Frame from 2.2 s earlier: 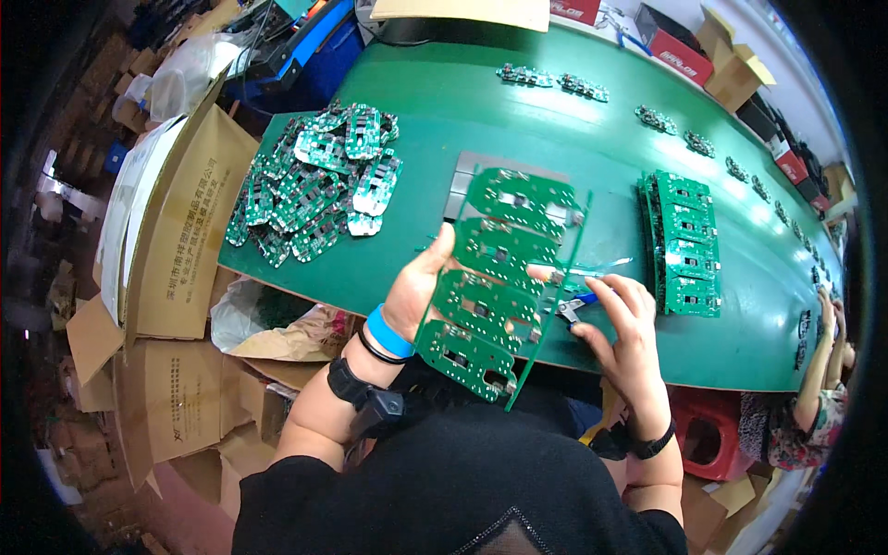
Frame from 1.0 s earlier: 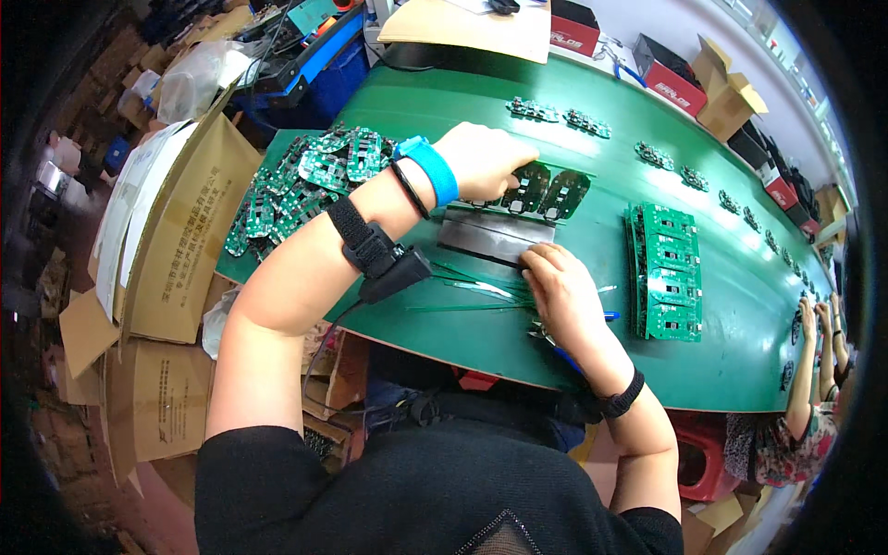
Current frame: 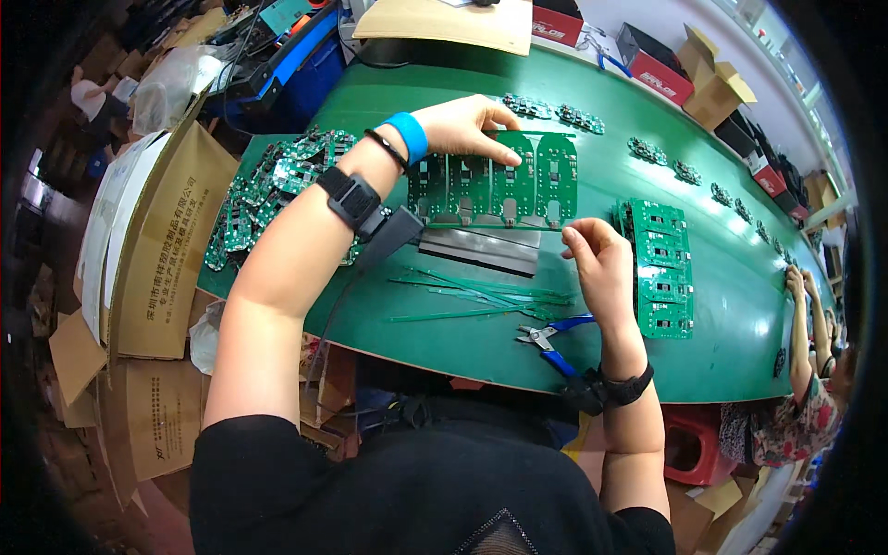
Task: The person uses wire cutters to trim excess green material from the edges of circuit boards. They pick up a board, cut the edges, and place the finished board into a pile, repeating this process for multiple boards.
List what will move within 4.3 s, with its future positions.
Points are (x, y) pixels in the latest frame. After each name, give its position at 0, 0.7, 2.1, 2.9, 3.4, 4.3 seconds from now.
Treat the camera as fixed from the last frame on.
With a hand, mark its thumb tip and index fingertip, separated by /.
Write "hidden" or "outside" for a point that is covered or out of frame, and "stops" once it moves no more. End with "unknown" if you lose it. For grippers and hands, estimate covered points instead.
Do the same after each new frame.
small green circuit board: hidden hidden (467, 139) (488, 95) stops
small green circuit board: hidden hidden (419, 148) (430, 87) stops
small green circuit board: hidden hidden (513, 180) (510, 240) (524, 227) (362, 95)
small green circuit board: hidden hidden (541, 200) (541, 267) (547, 258) (516, 241)
thin green edge strip: (497, 228) (464, 274) stops
left hand: (514, 165)/(518, 148) (522, 151)/(506, 164) (464, 111)/(456, 118) (416, 56)/(410, 69) (498, 81)/(492, 89) (343, 91)/(340, 90)
right hand: (566, 232)/(570, 230) (546, 266)/(540, 221) (524, 163)/(524, 164) (527, 219)/(526, 210) (538, 209)/(537, 201) (531, 203)/(524, 197)

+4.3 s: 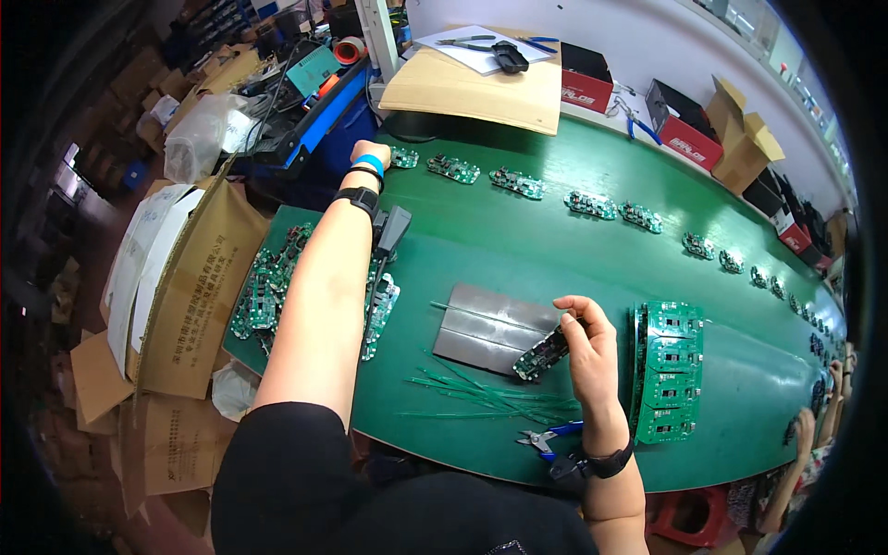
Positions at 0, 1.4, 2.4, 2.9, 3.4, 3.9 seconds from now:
blue-handled wire cutters: (549, 440) (549, 440) (549, 426) (543, 400) (500, 364) (493, 361)
green circuit board panel: (672, 370) (668, 346) (425, 352) (442, 371) (437, 380) (437, 382)
small green circuit board: (400, 157) (406, 192) stops
small green circuit board: (542, 354) (328, 242) (326, 249) stops
left hand: (380, 153)/(377, 151) (332, 261)/(312, 227) (392, 325)/(444, 323) (392, 333)/(453, 328) (397, 349)/(443, 337) (402, 357)/(441, 335)
right hand: (562, 315)/(556, 307) (638, 390)/(695, 339) (549, 455)/(582, 406) (528, 428)/(542, 381) (514, 384)/(516, 336) (509, 387)/(513, 337)

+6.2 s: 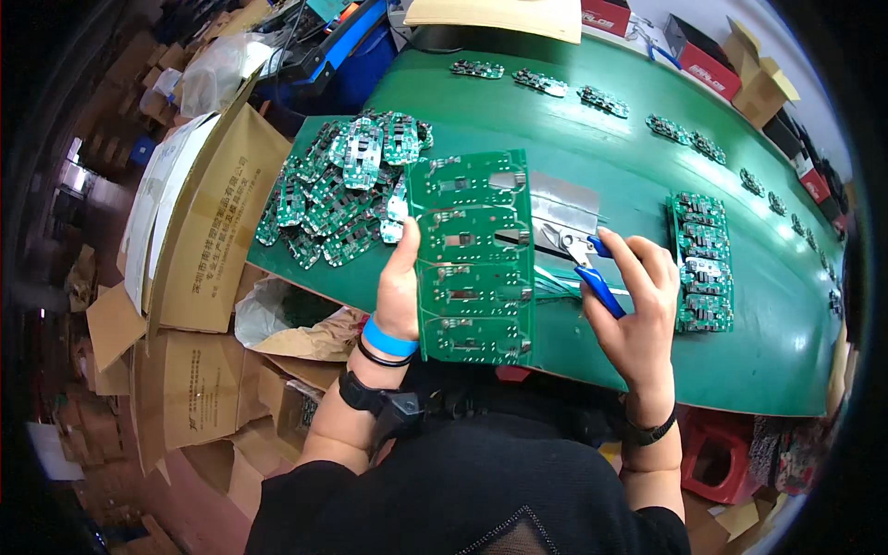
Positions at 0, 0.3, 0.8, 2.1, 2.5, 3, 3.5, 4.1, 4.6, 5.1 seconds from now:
blue-handled wire cutters: (586, 259) (547, 263) (544, 261) (534, 254) (557, 244) (550, 250) (526, 271) (518, 269) (514, 265) (508, 262)
green circuit board panel: (473, 258) (492, 254) (491, 250) (484, 246) (466, 248) (458, 256) (463, 220) (456, 214) (453, 210) (445, 206)
left hand: (414, 216)/(479, 209) (438, 212)/(489, 201) (441, 210)/(469, 235) (432, 207)/(462, 232) (410, 205)/(467, 201) (401, 206)/(473, 196) (405, 171)/(453, 159) (402, 168)/(449, 163) (397, 167)/(437, 177) (389, 159)/(436, 160)
right hand: (588, 295)/(600, 237) (570, 297)/(568, 234) (567, 294)/(562, 229) (559, 290)/(554, 224) (564, 276)/(571, 218) (558, 278)/(567, 226) (545, 304)/(541, 238) (533, 300)/(530, 232) (529, 298)/(525, 231) (527, 292)/(519, 226)

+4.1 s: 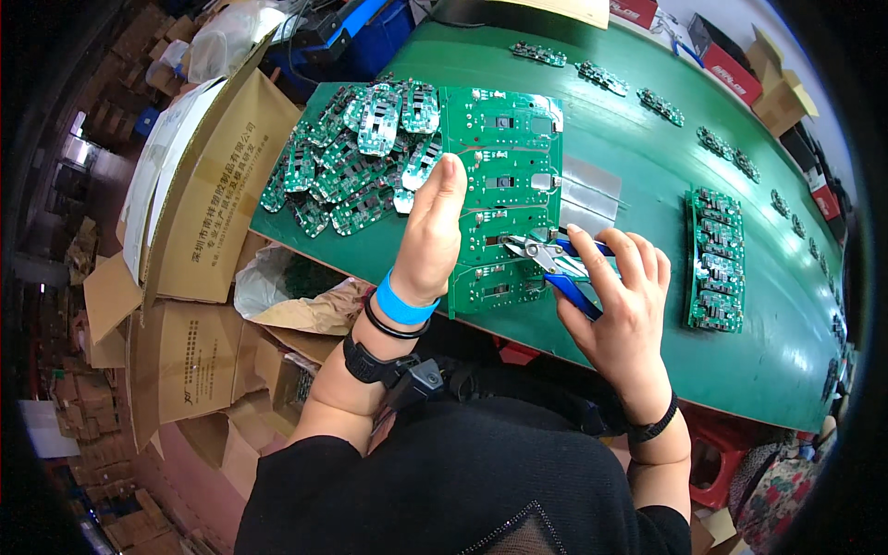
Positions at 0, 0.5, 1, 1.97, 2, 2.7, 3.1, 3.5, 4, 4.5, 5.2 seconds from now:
blue-handled wire cutters: (559, 265) (556, 260) (550, 256) (543, 252) (543, 252) (570, 232) (559, 231) (579, 224) (518, 266) (510, 262) (505, 255)
green circuit board panel: (502, 204) (498, 200) (492, 195) (483, 191) (482, 191) (465, 192) (454, 227) (464, 207) (453, 167) (450, 163) (437, 161)
left hand: (448, 152)/(497, 149) (441, 150)/(483, 163) (434, 142)/(484, 145) (424, 145)/(455, 174) (422, 143)/(457, 171) (397, 143)/(460, 137) (404, 176)/(475, 167) (395, 157)/(475, 146) (383, 117)/(439, 106) (376, 118)/(421, 107) (364, 112)/(422, 100)
right hand: (570, 296)/(576, 230) (567, 293)/(571, 228) (565, 287)/(566, 222) (555, 286)/(556, 219) (555, 286)/(555, 219) (574, 260)/(588, 205) (561, 253)/(573, 207) (575, 250)/(598, 199) (541, 299)/(536, 238) (536, 298)/(528, 229) (526, 292)/(522, 228)

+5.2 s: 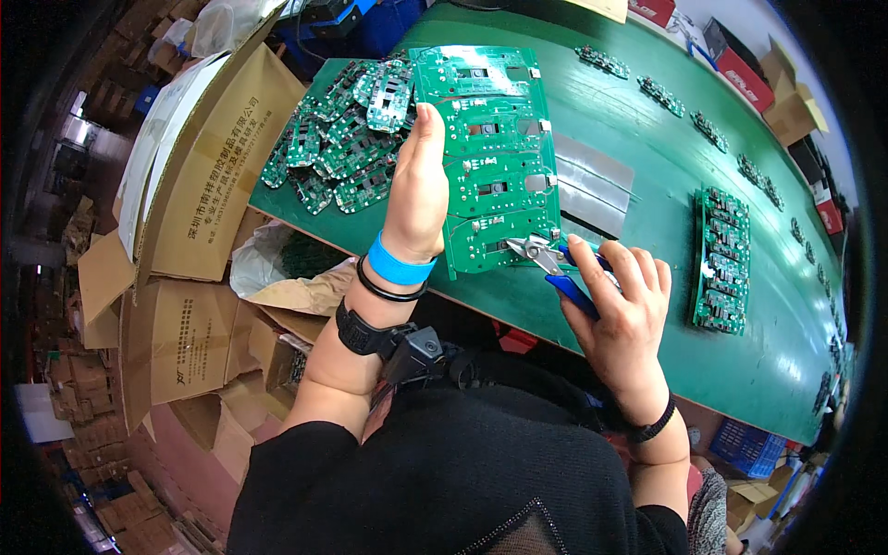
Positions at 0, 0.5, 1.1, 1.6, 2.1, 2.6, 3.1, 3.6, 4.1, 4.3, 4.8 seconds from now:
blue-handled wire cutters: (558, 264) (550, 260) (612, 240) (588, 262) (590, 300) stops
green circuit board panel: (491, 160) (476, 155) (476, 197) (477, 220) (483, 220) (482, 222) (520, 264) (558, 87) (578, 143) (583, 147) (561, 124)
left hand: (416, 103)/(475, 93) (406, 98)/(482, 91) (409, 139)/(490, 137) (431, 169)/(503, 165) (438, 167)/(507, 164) (439, 163)/(519, 164) (483, 190)/(566, 213) (553, 91)/(565, 57) (571, 137)/(586, 117) (581, 143)/(589, 123) (596, 112)/(589, 88)
right hand: (572, 299)/(577, 237) (566, 295)/(569, 233) (608, 262)/(628, 214) (585, 290)/(611, 231) (630, 262)/(638, 238) (644, 235)/(639, 231) (583, 260)/(587, 255) (586, 252)/(587, 242) (568, 248)/(570, 249) (568, 248)/(572, 248) (571, 227)/(572, 225)

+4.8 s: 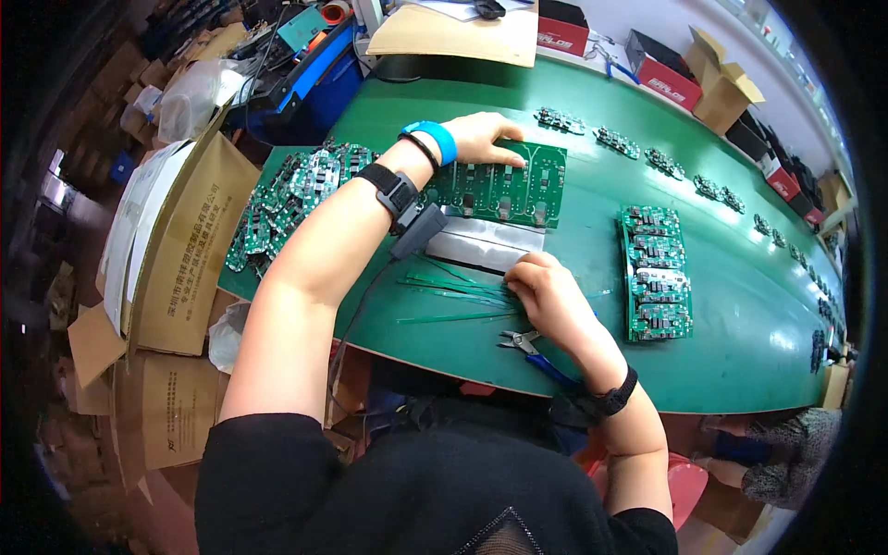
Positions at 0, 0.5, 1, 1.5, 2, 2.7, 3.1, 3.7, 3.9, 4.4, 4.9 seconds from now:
green circuit board panel: (493, 185) (492, 199) (482, 206) (490, 203) (496, 197) hidden hidden hidden hidden hidden hidden
small green circuit board: hidden hidden hidden hidden hidden (473, 168) (487, 81) (530, 93) stops
small green circuit board: hidden hidden hidden hidden hidden (440, 176) (465, 113) (475, 105) (454, 104) (459, 97) (459, 97)
small green circuit board: hidden hidden hidden hidden hidden (525, 188) (512, 252) (527, 276) (528, 279) (548, 251) (402, 80)
small green circuit board: hidden hidden hidden hidden hidden (553, 208) (554, 298) (567, 306) (567, 308) (576, 290) (550, 276)
jagged green edge strip: hidden (496, 247) (478, 281) stops
left hand: (524, 168)/(517, 145) (525, 176)/(522, 170) (514, 173)/(514, 179) (476, 191)/(482, 180) (485, 180)/(485, 175) (488, 146)/(478, 144) (481, 79)/(471, 78) (472, 72)/(463, 79) (428, 69)/(436, 83) (570, 233)/(578, 216) (397, 72)/(396, 66)
right hand: (512, 284)/(513, 281) (558, 255)/(555, 257) (546, 266)/(528, 219) (519, 199)/(523, 186) (525, 187)/(532, 175) (535, 168)/(538, 168) (518, 238)/(518, 212) (532, 261)/(536, 241) (534, 262)/(538, 242) (570, 232)/(580, 216) (565, 229)/(554, 231)

